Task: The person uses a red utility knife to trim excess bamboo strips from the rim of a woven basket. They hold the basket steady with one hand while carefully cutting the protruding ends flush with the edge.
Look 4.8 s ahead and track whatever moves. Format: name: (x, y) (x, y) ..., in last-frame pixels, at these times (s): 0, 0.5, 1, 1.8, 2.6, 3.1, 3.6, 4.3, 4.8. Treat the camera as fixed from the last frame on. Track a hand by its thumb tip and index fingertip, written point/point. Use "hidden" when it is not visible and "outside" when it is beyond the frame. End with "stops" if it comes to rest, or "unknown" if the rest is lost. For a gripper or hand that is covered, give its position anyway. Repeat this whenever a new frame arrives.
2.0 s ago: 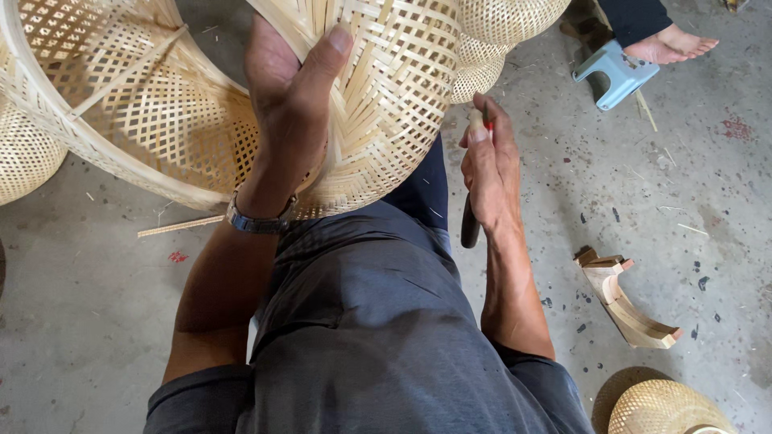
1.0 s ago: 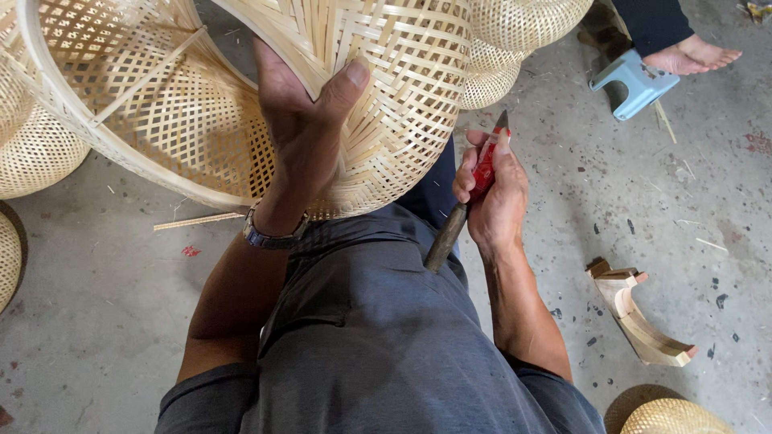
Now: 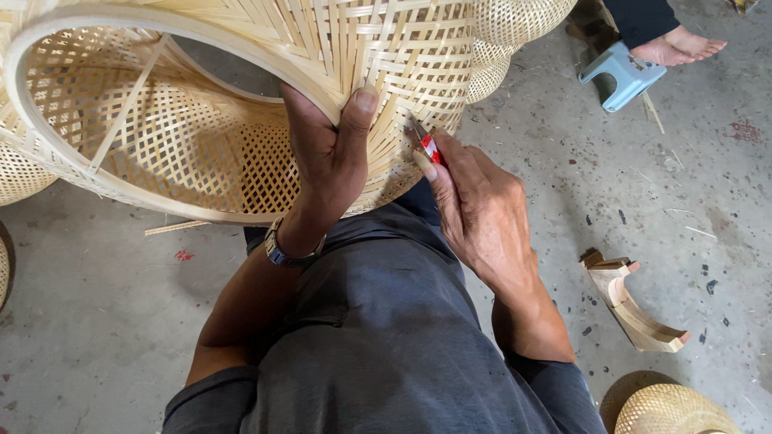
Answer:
knife with red wrap: (431, 148) (433, 142) (426, 146) (415, 151) (437, 156) (433, 147) (433, 139) (424, 147) (430, 158)
left hand: (366, 96)/(319, 57) (369, 101)/(323, 53) (367, 104)/(329, 66) (380, 108)/(317, 67) (383, 105)/(333, 73) (371, 98)/(334, 76) (378, 108)/(368, 88) (368, 121)/(372, 91) (375, 127)/(369, 113)
right hand: (426, 164)/(436, 134) (429, 154)/(440, 122) (424, 163)/(433, 128) (413, 169)/(428, 125) (435, 172)/(452, 134) (426, 162)/(449, 117) (421, 157)/(448, 110) (414, 165)/(438, 119) (421, 180)/(444, 131)

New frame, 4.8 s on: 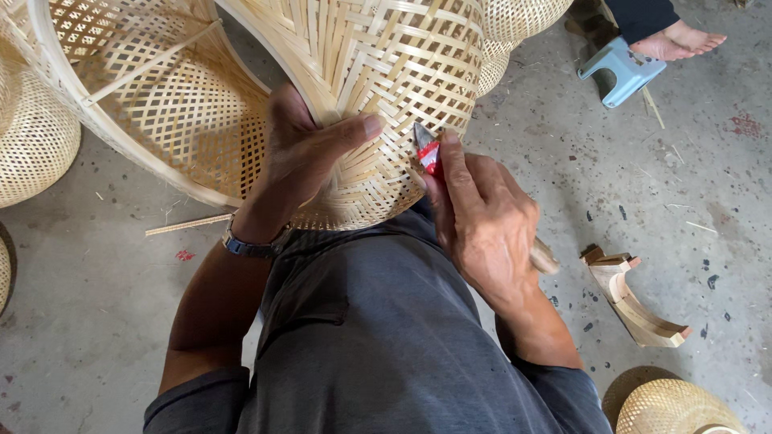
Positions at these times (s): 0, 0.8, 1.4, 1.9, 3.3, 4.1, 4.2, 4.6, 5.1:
large woven bamboo basket: (244, 102) (243, 107) (241, 106) (235, 104) (239, 103) (228, 83) (229, 82) (233, 84) (238, 81)
knife with red wrap: (431, 157) (433, 161) (435, 158) (438, 158) (424, 158) (437, 145) (437, 143) (436, 143) (441, 134)
left hand: (376, 125)/(369, 111) (375, 119)/(367, 98) (373, 122)/(369, 100) (372, 116)/(371, 94) (377, 117)/(374, 132) (375, 107)/(368, 107) (376, 104)/(372, 104) (380, 107)/(370, 100) (385, 106)/(377, 100)
right hand: (421, 179)/(446, 130) (429, 180)/(449, 136) (432, 177)/(451, 137) (423, 167)/(438, 121) (426, 174)/(427, 157) (435, 163)/(444, 138) (434, 163)/(444, 135) (434, 166)/(446, 128) (446, 161)/(458, 134)

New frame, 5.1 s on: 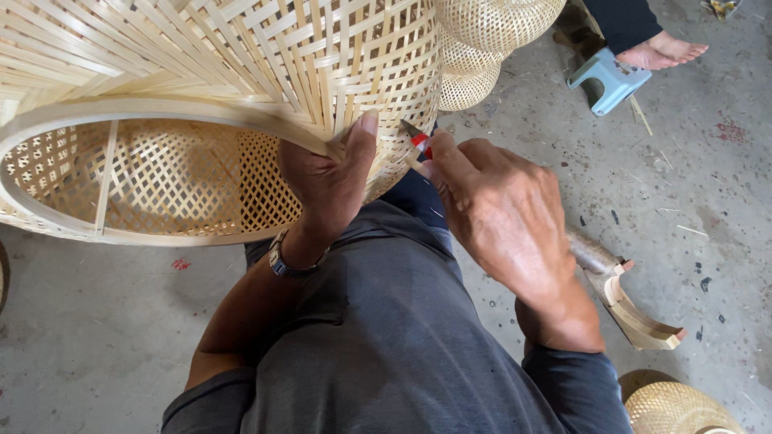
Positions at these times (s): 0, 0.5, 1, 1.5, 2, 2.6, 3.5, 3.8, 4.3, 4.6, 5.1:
large woven bamboo basket: (223, 102) (216, 103) (217, 109) (215, 106) (211, 103) (213, 104) (216, 106) (211, 104) (212, 105) (212, 102) (207, 112)
knife with red wrap: (423, 145) (410, 148) (418, 154) (412, 149) (409, 149) (402, 151) (411, 145) (407, 142) (410, 133) (401, 135) (398, 119)
left hand: (369, 119)/(361, 113) (354, 123)/(351, 121) (348, 117)/(350, 109) (344, 116)/(345, 100) (344, 114)/(345, 96) (353, 120)/(353, 107) (368, 120)/(367, 105) (364, 116)/(362, 105) (363, 115)/(361, 105) (357, 109)/(351, 91) (351, 100)/(345, 85)
right hand: (429, 170)/(440, 143) (407, 172)/(419, 132) (411, 177)/(428, 138) (404, 173)/(424, 133) (399, 174)/(418, 134) (400, 173)/(411, 138) (410, 169)/(423, 134) (403, 168)/(420, 129) (420, 159)/(428, 126) (397, 149)/(407, 113) (396, 140)/(400, 100)

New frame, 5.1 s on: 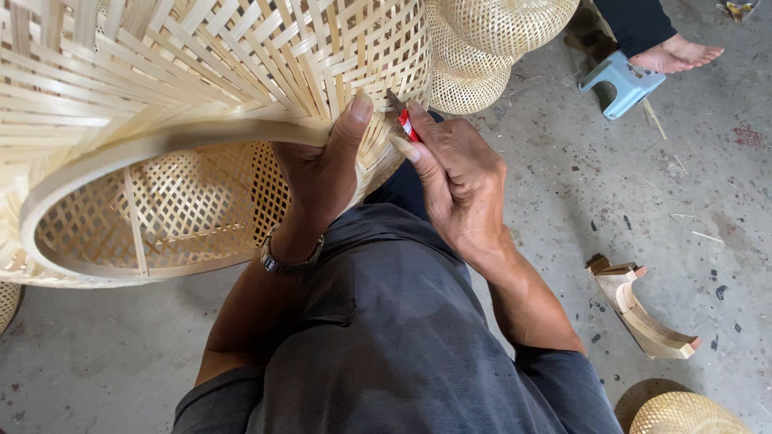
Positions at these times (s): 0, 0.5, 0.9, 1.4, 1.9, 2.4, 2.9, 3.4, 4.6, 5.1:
large woven bamboo basket: (217, 118) (215, 113) (214, 108) (218, 106) (226, 108) (228, 108) (227, 104) (232, 108) stops
knife with red wrap: (409, 125) (407, 123) (403, 124) (424, 148) (423, 146) (421, 145) (426, 140) (435, 132) (431, 149) (428, 145)
left hand: (361, 105)/(355, 90) (351, 108)/(337, 80) (347, 104)/(344, 83) (353, 108)/(354, 99) (361, 114)/(361, 102) (362, 118)/(361, 99) (359, 118)/(360, 112) (375, 136)/(369, 123) (388, 142)/(382, 124) (383, 141)/(377, 120)
right hand: (406, 146)/(411, 106) (408, 136)/(416, 100) (401, 141)/(409, 108) (416, 167)/(434, 127) (416, 168)/(432, 124) (416, 165)/(430, 123) (424, 166)/(426, 134) (446, 146)/(440, 133) (429, 179)/(436, 139) (432, 173)/(433, 134)

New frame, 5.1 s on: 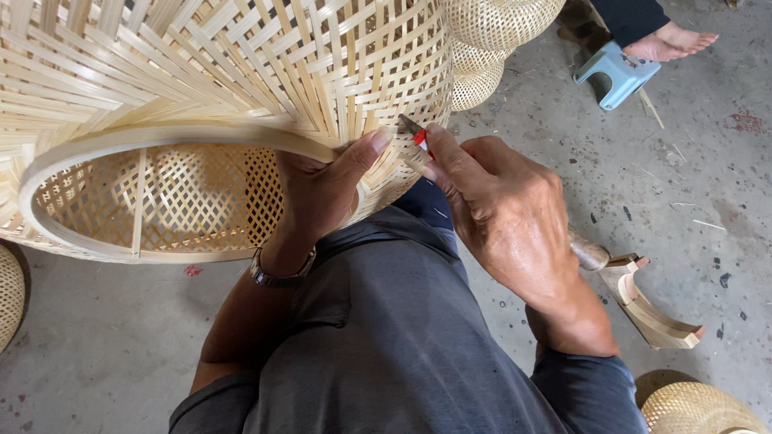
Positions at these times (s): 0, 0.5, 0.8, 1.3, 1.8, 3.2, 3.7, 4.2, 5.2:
large woven bamboo basket: (229, 115) (226, 113) (220, 112) (221, 114) (215, 108) (212, 110) (212, 107) (210, 106) (226, 131)
knife with red wrap: (423, 142) (427, 141) (422, 148) (412, 144) (410, 142) (447, 142) (478, 147) (485, 107) (459, 154)
left hand: (378, 139)/(372, 118) (378, 138)/(372, 117) (377, 140)/(370, 118) (381, 140)/(380, 124) (372, 138)/(367, 119) (346, 126)/(341, 105) (351, 126)/(346, 106) (259, 51)/(265, 28) (345, 104)/(329, 72)
right hand: (428, 170)/(428, 130) (430, 158)/(431, 127) (421, 170)/(426, 141) (416, 175)/(418, 136) (417, 177)/(420, 141) (389, 147)/(402, 125) (419, 135)/(432, 114) (446, 107)/(458, 62) (425, 155)/(441, 112)

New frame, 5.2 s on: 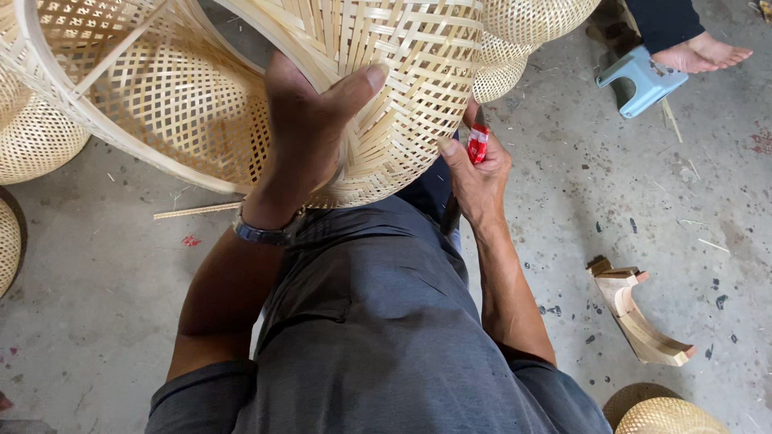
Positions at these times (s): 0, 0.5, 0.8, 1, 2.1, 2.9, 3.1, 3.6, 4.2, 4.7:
knife with red wrap: (478, 145) (457, 147) (439, 148) (435, 147) (440, 141) (438, 135) (454, 131) (493, 121) (487, 141) (468, 124)
left hand: (375, 73)/(362, 38) (376, 74)/(356, 42) (382, 83)/(355, 46) (388, 90)/(363, 55) (385, 94)/(361, 63) (378, 91)/(356, 54) (367, 98)/(349, 65) (354, 55)/(355, 21) (355, 53)/(344, 29) (360, 94)/(377, 83)
right hand: (444, 141)/(464, 101) (499, 138)/(491, 108) (431, 160)/(444, 134) (428, 157)/(445, 127) (436, 152)/(447, 137) (442, 151)/(449, 141) (505, 115)/(485, 108) (508, 110)/(497, 84) (480, 143)/(486, 103) (472, 139)/(482, 93)

